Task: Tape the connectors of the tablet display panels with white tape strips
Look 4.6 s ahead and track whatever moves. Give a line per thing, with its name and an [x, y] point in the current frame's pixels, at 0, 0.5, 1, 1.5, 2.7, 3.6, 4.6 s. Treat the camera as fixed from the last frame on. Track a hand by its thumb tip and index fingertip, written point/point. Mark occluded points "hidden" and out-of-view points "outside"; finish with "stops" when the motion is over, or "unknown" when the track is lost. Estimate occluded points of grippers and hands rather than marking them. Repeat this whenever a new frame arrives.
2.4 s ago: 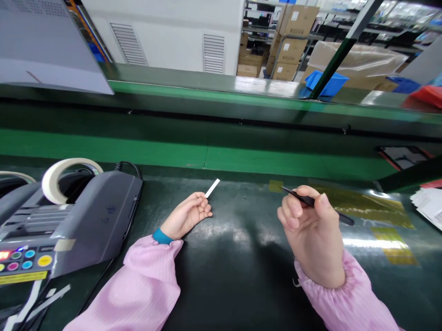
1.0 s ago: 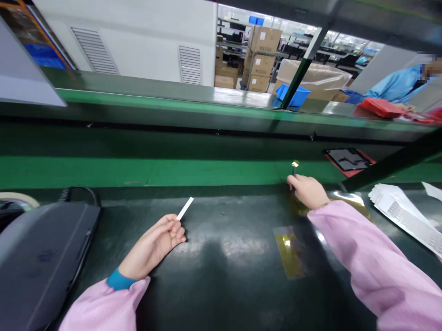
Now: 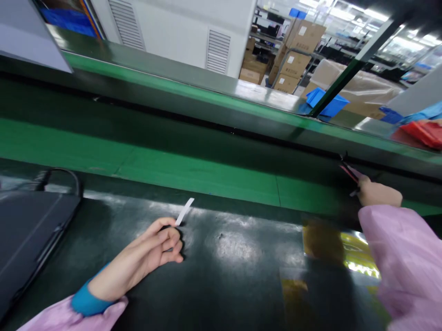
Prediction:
black tweezers: [351, 177] [214, 263] [216, 255] [240, 252] [273, 266] [250, 252] [212, 247]
white tape strip: [184, 211] [136, 203] [151, 200] [155, 187] [146, 189] [195, 262] [191, 254]
tablet display panel: [352, 170] hidden [158, 318] [194, 303] [223, 281] [212, 255] [212, 255]
pink bubble wrap sleeve: [344, 258] [264, 303] outside outside [209, 287] [216, 259] [216, 259]
small yellow tape piece: [287, 206] [218, 228] [226, 211] hidden hidden hidden [209, 222]
left hand: [170, 232]/[174, 223] [156, 245]/[156, 210] [167, 266]/[164, 207] [167, 242]/[164, 193] [170, 233]/[158, 199] [171, 255]/[172, 222] [195, 265]/[192, 229]
right hand: [359, 182]/[357, 180] [218, 281]/[209, 295] [188, 268]/[193, 253] [211, 275]/[234, 245] [252, 259]/[265, 264] [206, 263]/[243, 253] [186, 261]/[210, 251]

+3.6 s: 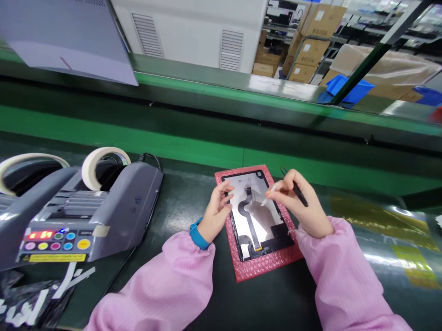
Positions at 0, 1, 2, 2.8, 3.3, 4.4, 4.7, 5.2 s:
black tweezers: [296, 188] [258, 202] [260, 197] [305, 241] [299, 249] [296, 250] stops
white tape strip: [257, 199] [242, 207] [243, 198] hidden hidden hidden hidden hidden
small yellow tape piece: hidden [254, 185] hidden [270, 234] [261, 241] stops
left hand: [231, 205]/[230, 183] [244, 217]/[241, 191] [244, 216]/[242, 192] [245, 243]/[265, 256] [244, 240]/[263, 252] [244, 238]/[260, 248] [245, 239]/[261, 249] [251, 248]/[261, 253]
right hand: [267, 196]/[289, 193] [241, 210]/[256, 205] [247, 192]/[258, 195] [296, 234]/[304, 244] [282, 244]/[293, 251] stops

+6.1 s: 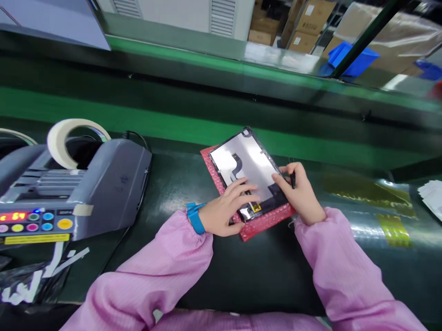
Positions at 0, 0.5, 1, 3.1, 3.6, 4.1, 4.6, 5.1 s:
black tweezers: [293, 178] [292, 135] [381, 223] hidden [356, 238] [367, 201] [341, 178] [363, 161]
white tape strip: hidden hidden hidden [45, 272] [60, 256] [247, 188] [264, 168] [262, 165]
tablet display panel: [249, 173] [260, 113] [237, 107] stops
pink bubble wrap sleeve: [247, 188] [254, 125] [225, 121] stops
small yellow tape piece: [256, 207] [251, 131] [257, 127] hidden hidden hidden hidden hidden
small yellow tape piece: hidden hidden hidden hidden [319, 225] [332, 185] [326, 165] hidden
left hand: [242, 224]/[260, 202] [230, 216]/[249, 196] [257, 224]/[274, 216] [39, 309]/[82, 276] [75, 262]/[71, 287] [240, 197]/[233, 195] [256, 177]/[252, 175] [255, 176]/[254, 174]
right hand: [273, 175]/[287, 175] [277, 129]/[295, 130] [388, 214]/[360, 208] unknown

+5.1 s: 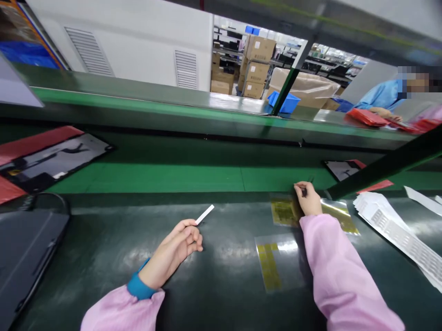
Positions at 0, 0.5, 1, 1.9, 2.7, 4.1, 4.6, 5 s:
black tweezers: [306, 189] [303, 189] [279, 198] [232, 242] [233, 243] [293, 175] [211, 223] [243, 199]
white tape strip: [204, 214] [204, 205] [198, 211] [193, 206] [199, 209] [200, 207] [162, 203] [157, 196]
tablet display panel: [347, 171] [347, 171] [347, 171] [347, 171] [347, 171] [297, 176] [206, 220] [210, 231]
pink bubble wrap sleeve: [369, 179] [369, 179] [369, 179] [369, 179] [369, 179] [324, 178] [253, 201] [233, 248]
small yellow tape piece: hidden hidden hidden [224, 211] [224, 210] hidden [208, 204] hidden
left hand: [195, 230]/[197, 226] [196, 223]/[197, 217] [191, 230]/[190, 221] [194, 228]/[194, 215] [195, 227]/[195, 220] [196, 225]/[197, 216] [184, 219]/[177, 204] [187, 233]/[172, 199]
right hand: [297, 184]/[300, 185] [294, 190]/[293, 188] [271, 198]/[267, 196] [227, 251]/[218, 253] [227, 251]/[219, 251] [294, 182]/[289, 182] [213, 238]/[210, 250] [223, 217]/[237, 210]

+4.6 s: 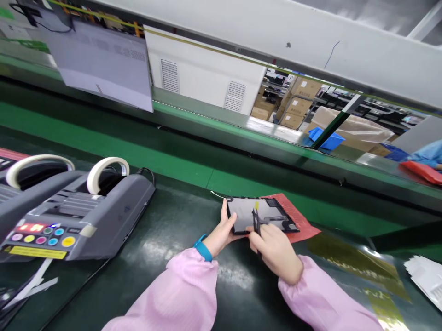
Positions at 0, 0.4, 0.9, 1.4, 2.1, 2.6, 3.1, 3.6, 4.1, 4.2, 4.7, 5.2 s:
black tweezers: [256, 222] [289, 210] [292, 237] [301, 240] [313, 285] [307, 316] [293, 316] [293, 318] [293, 321] [293, 320] [305, 313] [302, 264]
white tape strip: [218, 195] [214, 189] [206, 179] [223, 183] [258, 244] [267, 260] [267, 251] [266, 250] [267, 249] [267, 250] [283, 274] [271, 265]
tablet display panel: [262, 215] [260, 227] [259, 249] [266, 234] [257, 253] stops
pink bubble wrap sleeve: [287, 220] [257, 258] stops
small yellow tape piece: [256, 206] hidden hidden hidden [281, 252] [266, 289] [253, 293] stops
left hand: [237, 211]/[224, 200] [235, 224]/[221, 195] [216, 202]/[210, 184] [227, 219]/[223, 194] [236, 261]/[255, 250] [245, 291]/[266, 270] [244, 284]/[263, 254] [244, 284]/[262, 254] [245, 283]/[262, 253] [244, 284]/[262, 254] [245, 291]/[266, 278] [244, 290]/[269, 270]
right hand: [257, 235]/[252, 244] [268, 221]/[281, 219] [274, 235]/[289, 236] [287, 233]/[300, 242] [331, 289]/[302, 269] [296, 303]/[300, 314] [280, 306]/[284, 314] [277, 309]/[283, 314] [275, 310]/[280, 314] [275, 310]/[280, 314] [295, 305]/[296, 306] [277, 264]/[297, 270]

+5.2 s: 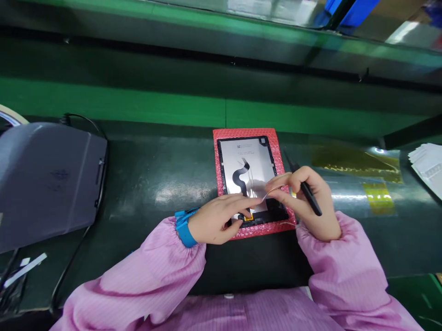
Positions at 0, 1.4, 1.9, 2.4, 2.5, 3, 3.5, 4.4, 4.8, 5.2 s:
black tweezers: [304, 187] [260, 171] [258, 172] [265, 169] [265, 169] [259, 173] stops
white tape strip: [266, 194] [238, 178] [237, 177] [242, 175] [242, 175] [238, 179] stops
left hand: [239, 220]/[263, 200] [231, 202]/[246, 196] [231, 202]/[245, 197] [235, 202]/[246, 197] [235, 204]/[245, 199] [234, 205]/[244, 199] [236, 206]/[245, 200] [233, 205]/[245, 199] [233, 204]/[244, 199] [237, 206]/[245, 199]
right hand: [273, 193]/[297, 194] [238, 180]/[256, 175] [238, 180]/[254, 176] [241, 176]/[261, 172] [241, 176]/[261, 172] [238, 180]/[255, 176] stops

